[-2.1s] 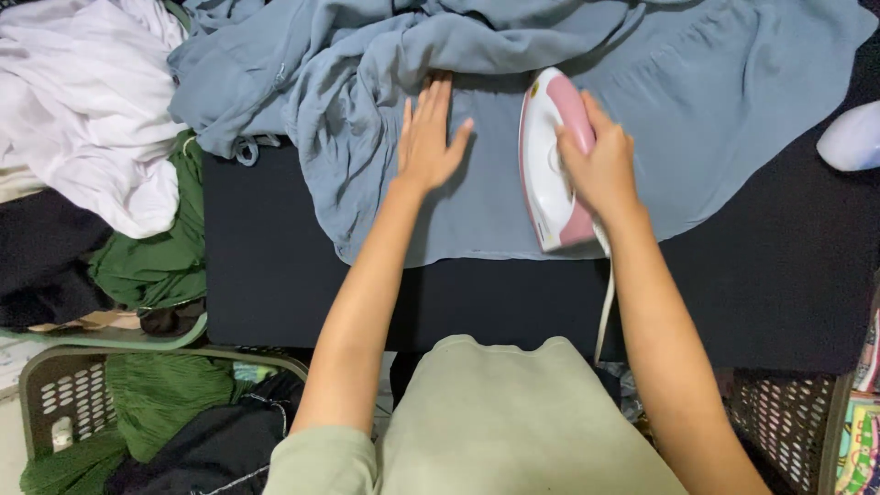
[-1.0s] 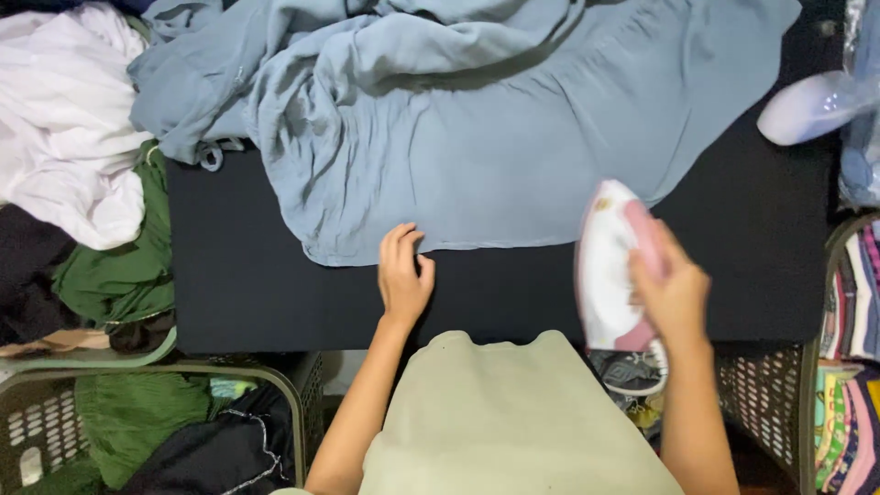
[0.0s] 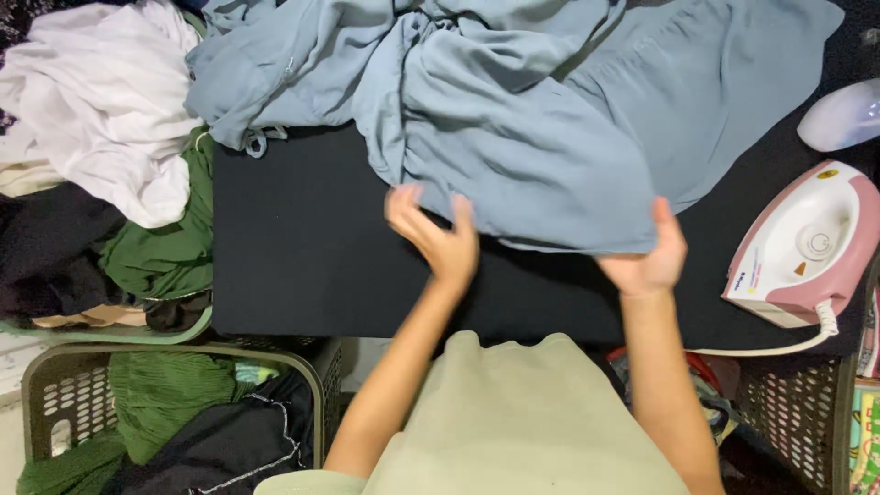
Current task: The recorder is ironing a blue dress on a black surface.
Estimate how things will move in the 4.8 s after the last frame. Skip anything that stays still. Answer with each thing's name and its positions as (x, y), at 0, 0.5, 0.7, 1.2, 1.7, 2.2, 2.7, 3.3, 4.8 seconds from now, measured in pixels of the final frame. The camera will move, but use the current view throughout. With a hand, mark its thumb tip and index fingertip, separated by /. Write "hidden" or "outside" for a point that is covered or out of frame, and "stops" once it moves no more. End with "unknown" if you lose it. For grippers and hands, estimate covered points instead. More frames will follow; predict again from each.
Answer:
pink and white iron: (806, 245) (806, 245) (806, 245) (806, 245) (806, 245) (806, 245) (806, 245) (777, 211) (671, 223)
blue dress: (509, 110) (529, 106) (531, 109) (521, 63) (549, 11) (518, 107) (504, 115) (490, 117) (475, 124)
left hand: (467, 199)/(423, 183) (439, 185)/(440, 167) (421, 279)/(427, 252) (322, 38)/(359, 22) outside (407, 220)/(381, 211) (403, 230)/(363, 210) (519, 248)/(540, 231) (440, 262)/(455, 244)
right hand: (661, 199)/(616, 174) (752, 255)/(709, 217) (617, 252)/(625, 242) (741, 74)/(723, 62) outside (670, 189)/(700, 181) (686, 197)/(731, 176) (799, 233)/(845, 206) (689, 206)/(711, 219)

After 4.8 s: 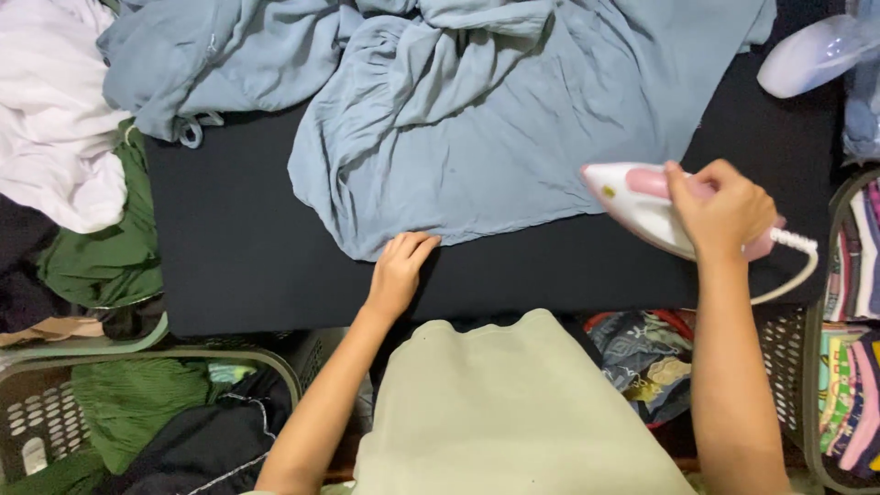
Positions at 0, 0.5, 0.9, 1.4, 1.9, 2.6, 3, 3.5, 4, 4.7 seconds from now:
pink and white iron: (667, 209) (643, 210) (599, 216) (542, 227) (496, 230) (650, 207) (614, 208) (575, 128) (550, 174) (528, 182)
blue dress: (447, 103) (451, 107) (453, 104) (463, 99) (455, 93) (462, 90) (467, 76) (465, 74) (472, 78) (471, 84)
left hand: (419, 257)/(434, 236) (408, 265)/(421, 249) (407, 266)/(418, 250) (398, 267)/(408, 254) (375, 264)/(383, 253) (380, 256)/(377, 248) (518, 139)/(527, 116) (504, 38)/(496, 40) (484, 55)/(481, 59) (464, 51)/(472, 39)
right hand: (676, 179)/(698, 191) (628, 186)/(656, 198) (565, 212)/(596, 219) (507, 221)/(538, 230) (452, 230)/(483, 238) (640, 165)/(661, 187) (575, 248)/(582, 218) (558, 157)/(578, 163) (544, 213)/(564, 215) (525, 220)/(543, 221)

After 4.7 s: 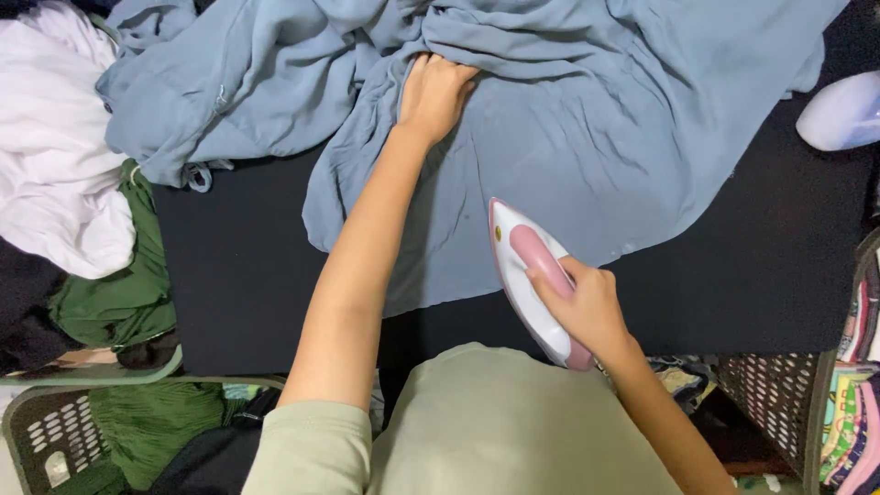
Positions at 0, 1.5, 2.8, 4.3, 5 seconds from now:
pink and white iron: (540, 282) (494, 236) (477, 255) (499, 183) (737, 267)
left hand: (467, 86)/(476, 73) (447, 64)/(436, 44) (427, 70)/(414, 62) (407, 78)/(394, 73) (515, 296)/(515, 272)
right hand: (531, 274)/(549, 271) (485, 220)/(511, 228) (465, 242)/(488, 253) (490, 154)/(513, 163) (781, 245)/(789, 260)

